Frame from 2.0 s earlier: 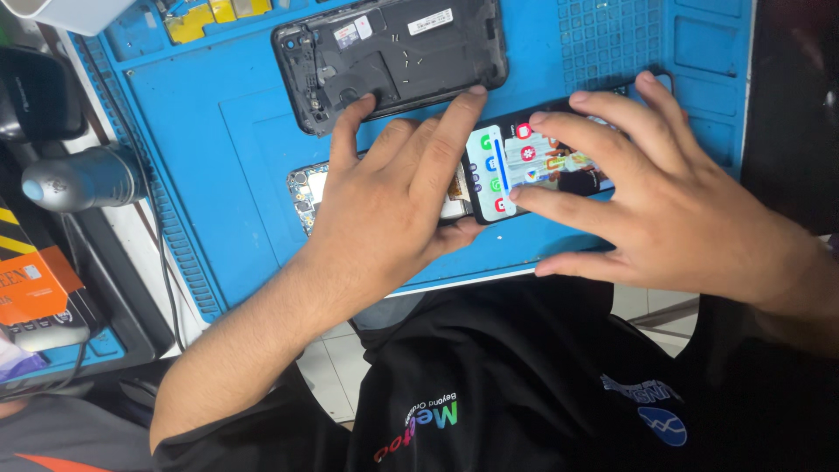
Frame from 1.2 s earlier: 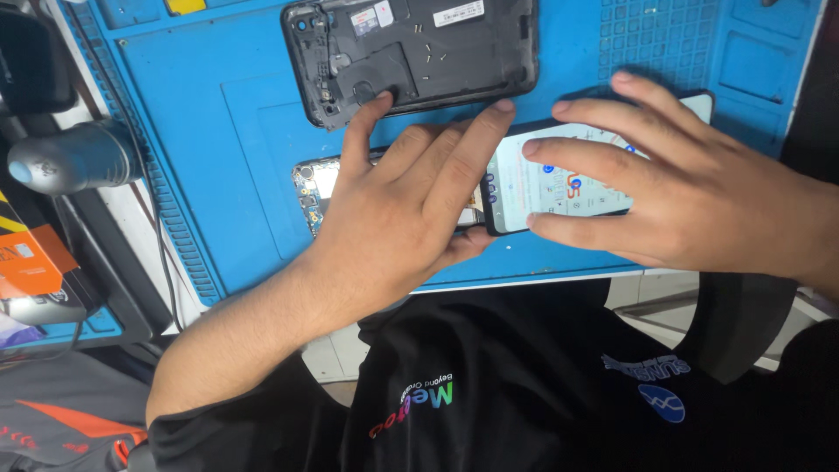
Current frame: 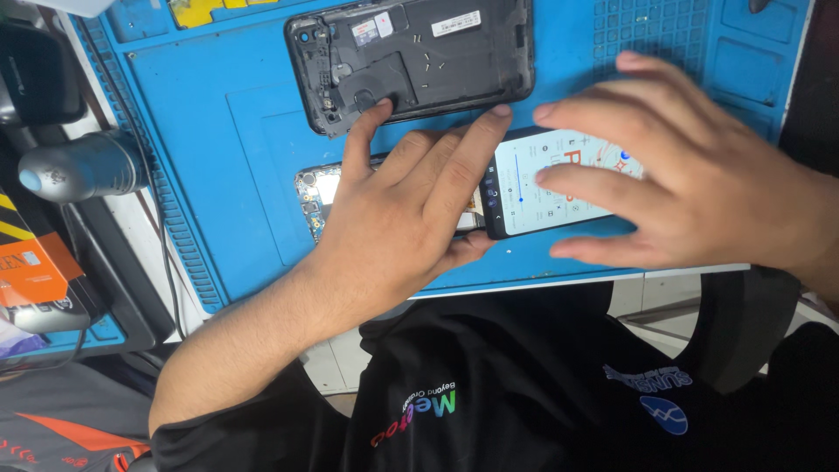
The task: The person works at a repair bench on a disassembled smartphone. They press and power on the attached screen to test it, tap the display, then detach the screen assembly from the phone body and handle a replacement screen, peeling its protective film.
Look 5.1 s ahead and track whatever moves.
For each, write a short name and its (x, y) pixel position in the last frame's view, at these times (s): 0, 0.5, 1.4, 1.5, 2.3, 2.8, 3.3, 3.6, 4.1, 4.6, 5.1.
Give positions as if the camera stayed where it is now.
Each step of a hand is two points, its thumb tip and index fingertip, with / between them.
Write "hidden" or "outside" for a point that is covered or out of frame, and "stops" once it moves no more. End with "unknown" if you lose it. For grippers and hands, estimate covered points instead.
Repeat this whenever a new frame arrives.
left hand: (482, 248)/(496, 115) (484, 245)/(495, 112) (485, 241)/(494, 104) (487, 242)/(496, 103) (486, 238)/(496, 99) (487, 230)/(489, 88) (486, 234)/(492, 94) (487, 236)/(489, 98) (484, 235)/(491, 98) (482, 234)/(489, 97) (476, 236)/(482, 99)
right hand: (566, 254)/(551, 178) (588, 191)/(579, 162) (541, 269)/(508, 173) (549, 277)/(522, 187) (569, 192)/(563, 156) (535, 270)/(504, 208) (519, 268)/(511, 179) (546, 249)/(574, 153) (495, 259)/(506, 159) (499, 255)/(507, 161) (557, 229)/(590, 138)

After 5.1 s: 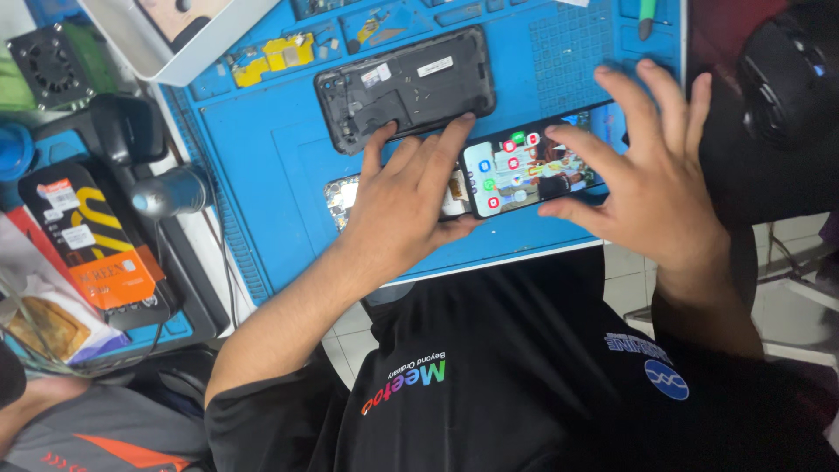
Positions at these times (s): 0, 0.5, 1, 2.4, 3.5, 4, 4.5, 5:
right hand: (538, 217)/(555, 140) (567, 199)/(604, 129) (471, 252)/(487, 179) (511, 259)/(521, 191) (497, 279)/(500, 214) (579, 243)/(605, 190) (521, 267)/(539, 206) (483, 237)/(504, 165)

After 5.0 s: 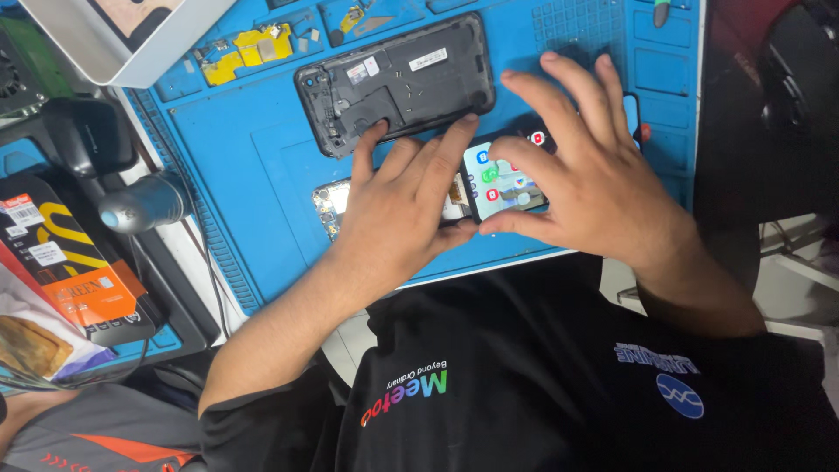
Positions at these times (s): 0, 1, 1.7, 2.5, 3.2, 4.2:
left hand: (471, 239)/(466, 118) (458, 238)/(446, 126) (447, 237)/(428, 133) (458, 238)/(435, 135) (463, 233)/(431, 145) (467, 233)/(427, 147)
right hand: (482, 232)/(503, 156) (598, 211)/(648, 151) (566, 226)/(606, 154) (585, 212)/(595, 120) (590, 193)/(559, 181) (598, 205)/(622, 137)

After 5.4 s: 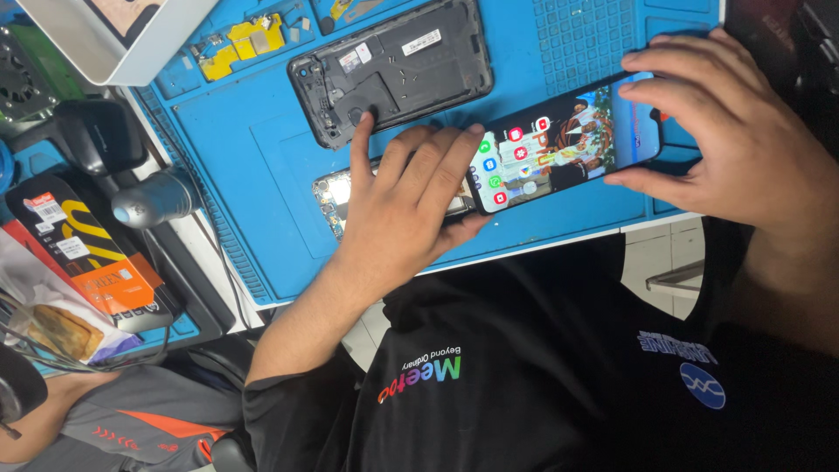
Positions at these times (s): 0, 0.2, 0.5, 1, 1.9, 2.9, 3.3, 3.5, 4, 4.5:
left hand: (484, 220)/(475, 129) (484, 216)/(471, 128) (482, 218)/(466, 131) stops
right hand: (617, 192)/(630, 97) (616, 191)/(629, 94) (607, 196)/(635, 89) (572, 210)/(600, 114) (585, 203)/(645, 94) (595, 203)/(621, 97) (582, 204)/(594, 108) (551, 229)/(544, 151) (563, 218)/(582, 150) (530, 233)/(528, 150)

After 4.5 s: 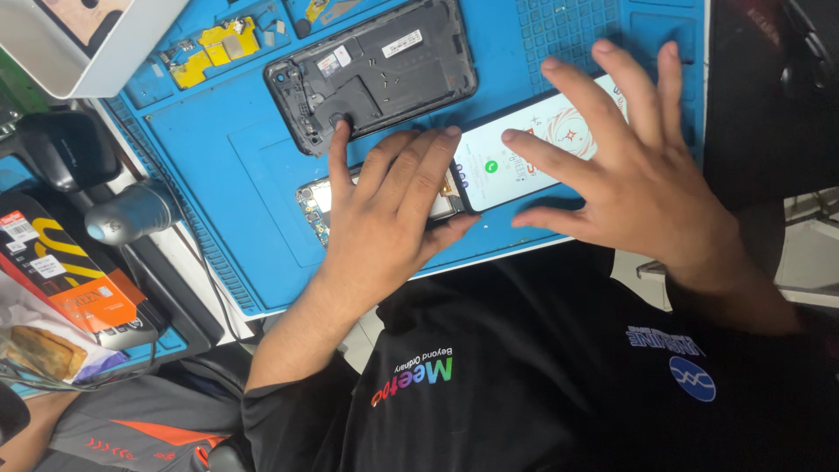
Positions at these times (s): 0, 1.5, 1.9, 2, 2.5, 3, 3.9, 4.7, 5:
left hand: (479, 218)/(448, 132) (475, 215)/(443, 132) (466, 219)/(438, 134) (465, 220)/(437, 130) (468, 223)/(432, 134) (452, 225)/(413, 139) (458, 226)/(420, 142) (477, 222)/(437, 139) (477, 223)/(440, 140)
right hand: (520, 229)/(515, 146) (782, 116)/(770, 99) (679, 114)/(726, 73) (609, 169)/(671, 66) (598, 180)/(642, 80) (589, 178)/(597, 100) (601, 187)/(618, 99) (616, 179)/(656, 90) (620, 181)/(653, 102)

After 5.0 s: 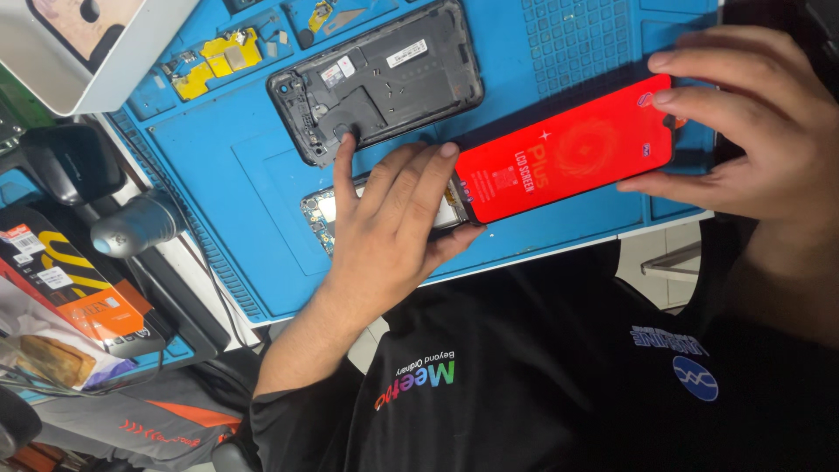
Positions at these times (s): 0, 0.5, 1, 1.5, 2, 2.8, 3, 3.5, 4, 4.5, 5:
right hand: (627, 183)/(662, 105) (632, 193)/(660, 105) (628, 199)/(648, 106) (628, 196)/(658, 111) (625, 196)/(659, 113) (626, 205)/(644, 110) (626, 204)/(637, 125) (622, 196)/(644, 124) (615, 199)/(628, 137) (608, 194)/(639, 120) (610, 186)/(644, 115)

